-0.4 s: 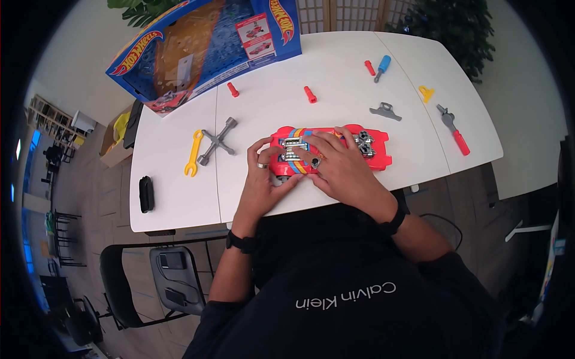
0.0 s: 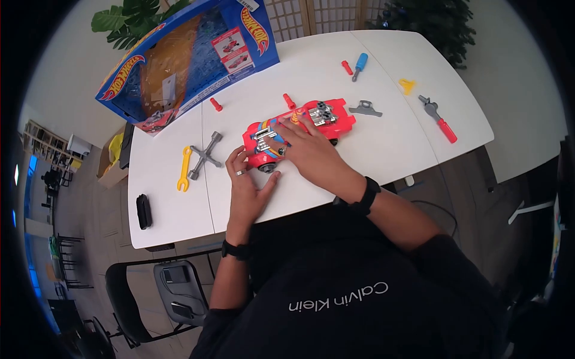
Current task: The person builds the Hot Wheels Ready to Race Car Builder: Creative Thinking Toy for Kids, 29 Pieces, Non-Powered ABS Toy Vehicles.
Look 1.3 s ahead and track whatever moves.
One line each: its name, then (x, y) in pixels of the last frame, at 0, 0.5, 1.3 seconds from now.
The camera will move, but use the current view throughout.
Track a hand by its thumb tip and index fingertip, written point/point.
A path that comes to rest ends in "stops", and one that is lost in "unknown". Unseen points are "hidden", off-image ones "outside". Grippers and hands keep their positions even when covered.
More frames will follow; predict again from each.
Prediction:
left hand: (277, 171)/(252, 147) (274, 170)/(249, 146) (264, 175)/(244, 155)
right hand: (287, 152)/(270, 135) (317, 180)/(317, 174) (397, 152)/(400, 125)

